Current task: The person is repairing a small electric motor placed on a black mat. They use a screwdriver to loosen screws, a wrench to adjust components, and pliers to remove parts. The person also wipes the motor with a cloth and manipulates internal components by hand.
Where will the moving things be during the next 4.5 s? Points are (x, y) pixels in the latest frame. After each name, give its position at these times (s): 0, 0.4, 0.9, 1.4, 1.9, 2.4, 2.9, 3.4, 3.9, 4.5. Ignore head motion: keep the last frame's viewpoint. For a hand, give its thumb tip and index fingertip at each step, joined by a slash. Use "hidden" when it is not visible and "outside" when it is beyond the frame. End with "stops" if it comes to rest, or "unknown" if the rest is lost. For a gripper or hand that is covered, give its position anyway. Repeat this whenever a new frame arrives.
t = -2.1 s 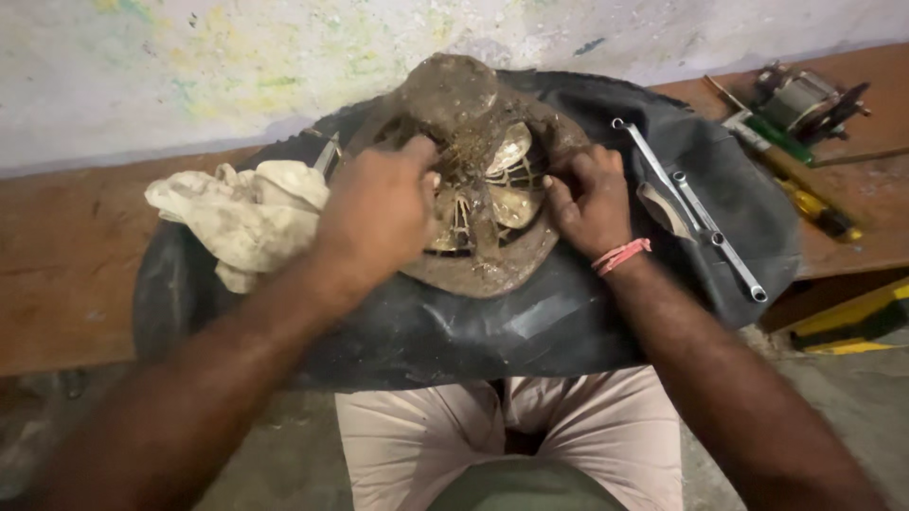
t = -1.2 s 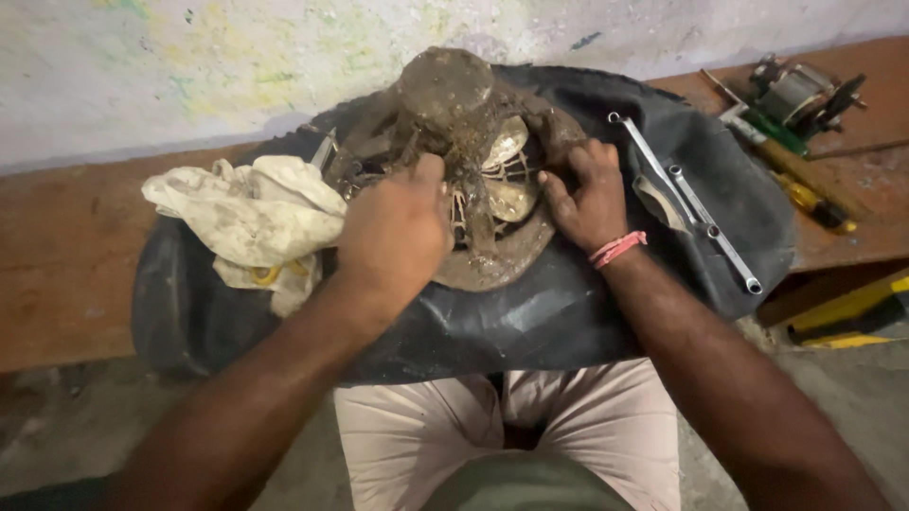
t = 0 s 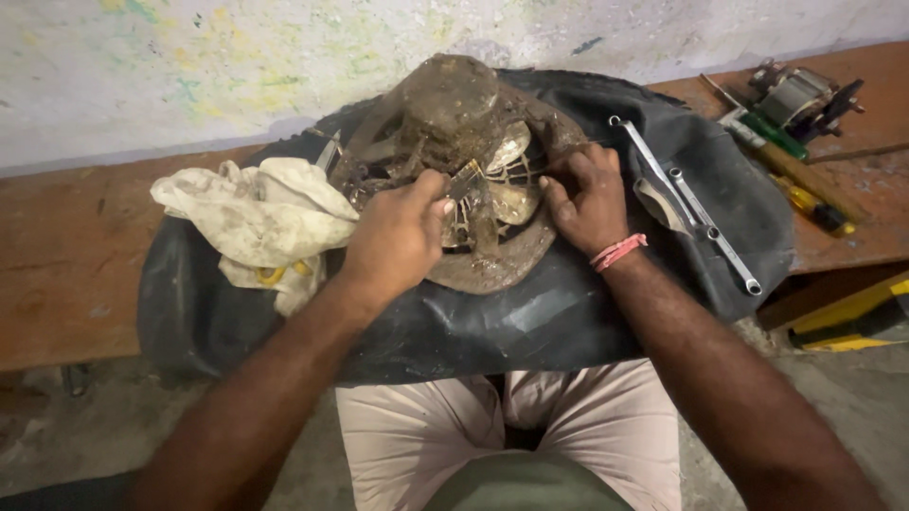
small dark wire brush: (454, 185) (457, 193) (460, 181) (462, 184) (465, 187) (447, 192) (469, 194) (489, 137) (474, 147) (503, 187)
left hand: (444, 204)/(440, 189) (438, 210)/(444, 190) (438, 201)/(440, 183) (445, 190)/(449, 172) (446, 208)/(443, 194) (429, 219)/(433, 189) (433, 219)/(455, 195) (465, 148)/(461, 135) (450, 166)/(443, 150) (519, 197)/(505, 159)
right hand: (546, 183)/(554, 171) (548, 181)/(556, 170) (548, 185)/(556, 171) (548, 187)/(556, 172) (549, 186)/(557, 171) (552, 184)/(564, 169) (475, 211)/(482, 180) (536, 156)/(543, 155) (534, 183)/(535, 145) (487, 187)/(486, 145)

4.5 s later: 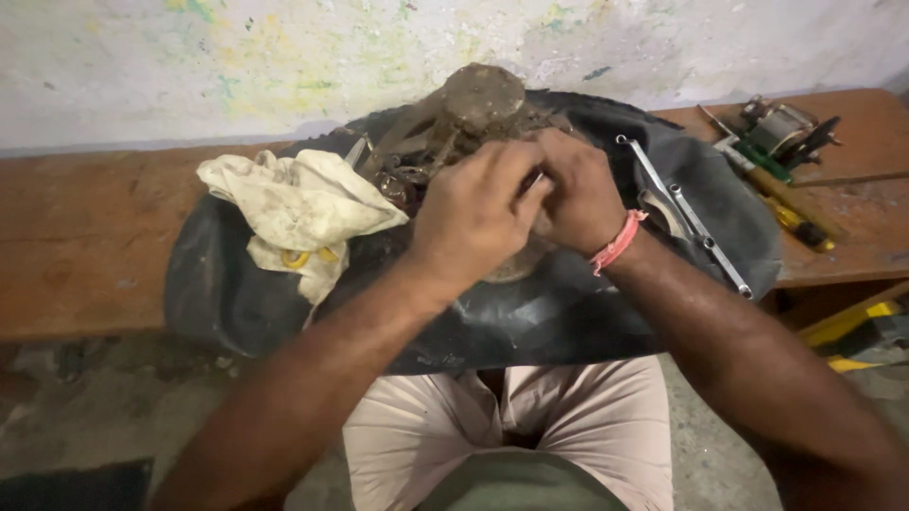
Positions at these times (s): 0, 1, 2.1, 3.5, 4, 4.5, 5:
dirty white cloth: (295, 210) (300, 207) (298, 209) (321, 207) (271, 208) stops
small dark wire brush: (530, 179) (542, 127) (534, 185) hidden (535, 167) (539, 160) hidden
left hand: (544, 187)/(535, 153) (326, 191)/(308, 177) (325, 192)/(306, 179) (373, 241)/(364, 211) (308, 202)/(286, 183) stops
right hand: (514, 181)/(517, 144) (536, 136)/(523, 124) (536, 181)/(529, 175) (390, 259)/(370, 246) (517, 169)/(519, 151) (514, 153)/(516, 147) (600, 177)/(589, 154)

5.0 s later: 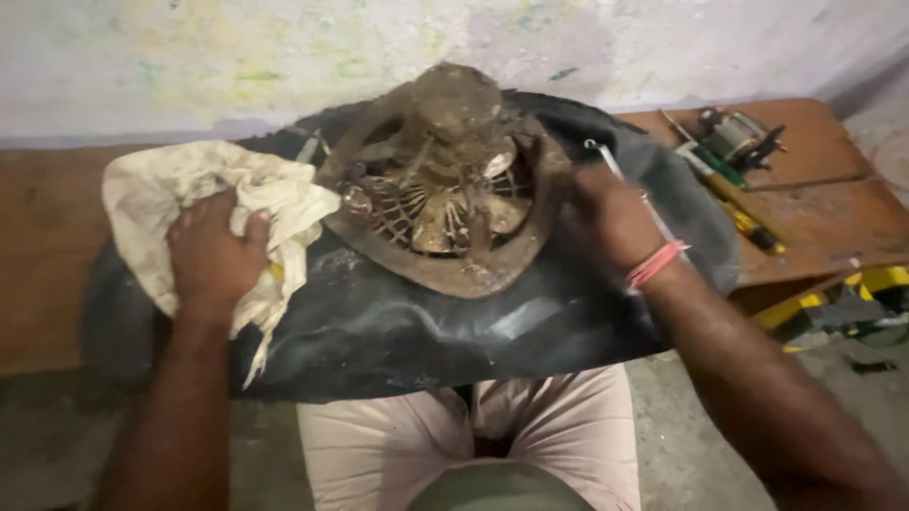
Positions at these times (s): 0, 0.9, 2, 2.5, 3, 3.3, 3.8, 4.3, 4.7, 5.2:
yellow and black screwdriver: (740, 220) (783, 192) (639, 148) (580, 88) (583, 94) (574, 117) (599, 113) (574, 129) (576, 123) (590, 133)
left hand: (264, 218)/(235, 195) (267, 219)/(239, 194) (355, 220)/(327, 181) (383, 242)/(327, 181) (385, 261)/(324, 179) (386, 269)/(327, 175) (386, 265)/(325, 178) stops
right hand: (581, 186)/(571, 162) (784, 202)/(797, 192) (557, 162)/(554, 153) (518, 133)/(518, 127) (527, 127)/(531, 128) (519, 142)/(520, 142) (532, 144)/(537, 143) (525, 139)/(526, 142) (517, 142)/(518, 145) (528, 143)/(528, 147)

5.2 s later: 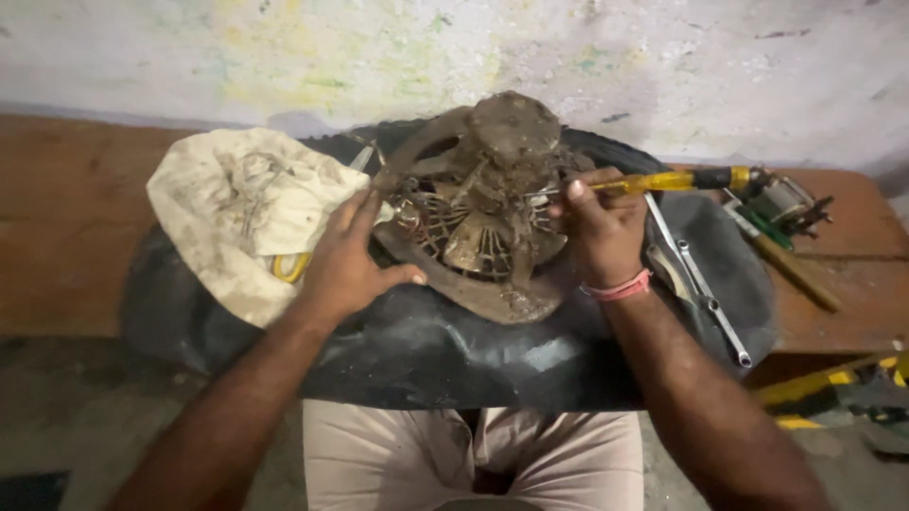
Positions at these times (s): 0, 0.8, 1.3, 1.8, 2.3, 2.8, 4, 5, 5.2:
yellow and black screwdriver: (642, 183) (626, 190) (684, 243) (578, 297) (595, 288) (590, 294) (563, 296) (690, 213) (664, 194)
right hand: (577, 183)/(575, 186) (570, 189)/(568, 189) (603, 208)/(601, 208) (543, 260)/(543, 247) (545, 248)/(551, 237) (544, 254)/(547, 242) (531, 246)/(526, 232) (617, 191)/(614, 190) (583, 189)/(588, 190)

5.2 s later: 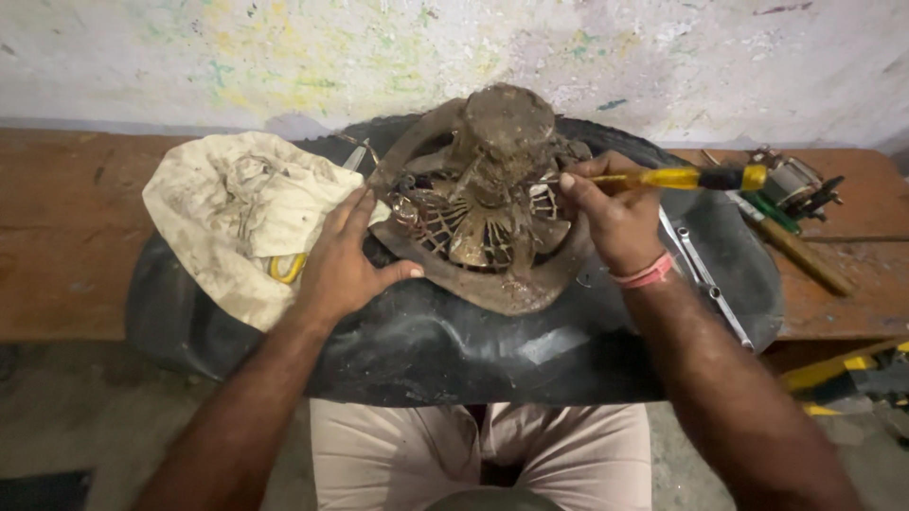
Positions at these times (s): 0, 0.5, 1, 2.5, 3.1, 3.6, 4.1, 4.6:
yellow and black screwdriver: (650, 179) (620, 164) (589, 288) (638, 137) (530, 212) (584, 269) (621, 222) (629, 207)
right hand: (569, 177)/(575, 178) (558, 172)/(559, 176) (548, 250)/(548, 240) (568, 162)/(568, 162) (511, 224)/(510, 209) (533, 235)/(536, 225) (560, 208)/(563, 199) (554, 204)/(553, 200)

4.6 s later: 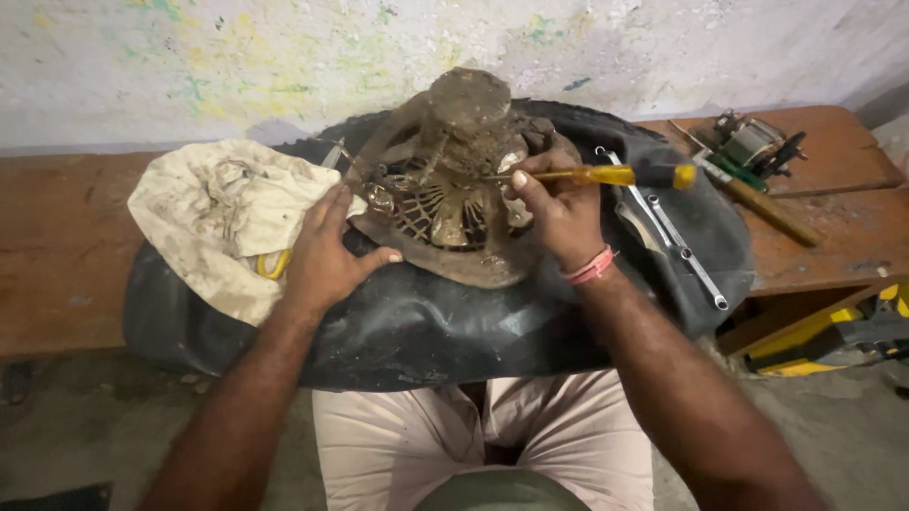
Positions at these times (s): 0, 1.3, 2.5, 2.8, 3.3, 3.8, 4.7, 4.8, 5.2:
dirty white cloth: (232, 219) (232, 219) (251, 225) (260, 215) (272, 228) (249, 227) stops
yellow and black screwdriver: (589, 175) (599, 244) (615, 237) (615, 237) (615, 236) (697, 152) hidden hidden hidden
silver ring wrench: (638, 197) (638, 197) (638, 197) (638, 197) (638, 197) (638, 197) (654, 168) (705, 102) (584, 212)
left hand: (398, 258)/(344, 190) (474, 185)/(488, 159) (240, 188)/(226, 194) (229, 161)/(226, 180) (263, 174)/(261, 168) (280, 167)/(232, 129) (435, 276)/(438, 255) (445, 258)/(450, 232) (487, 198)/(497, 182)
right hand: (518, 178)/(517, 176) (565, 212)/(569, 203) (581, 204)/(584, 196) (580, 205)/(583, 198) (581, 206)/(582, 199) (649, 156)/(651, 170) (643, 173)/(648, 168) (668, 139)/(666, 148) (526, 191)/(530, 178)

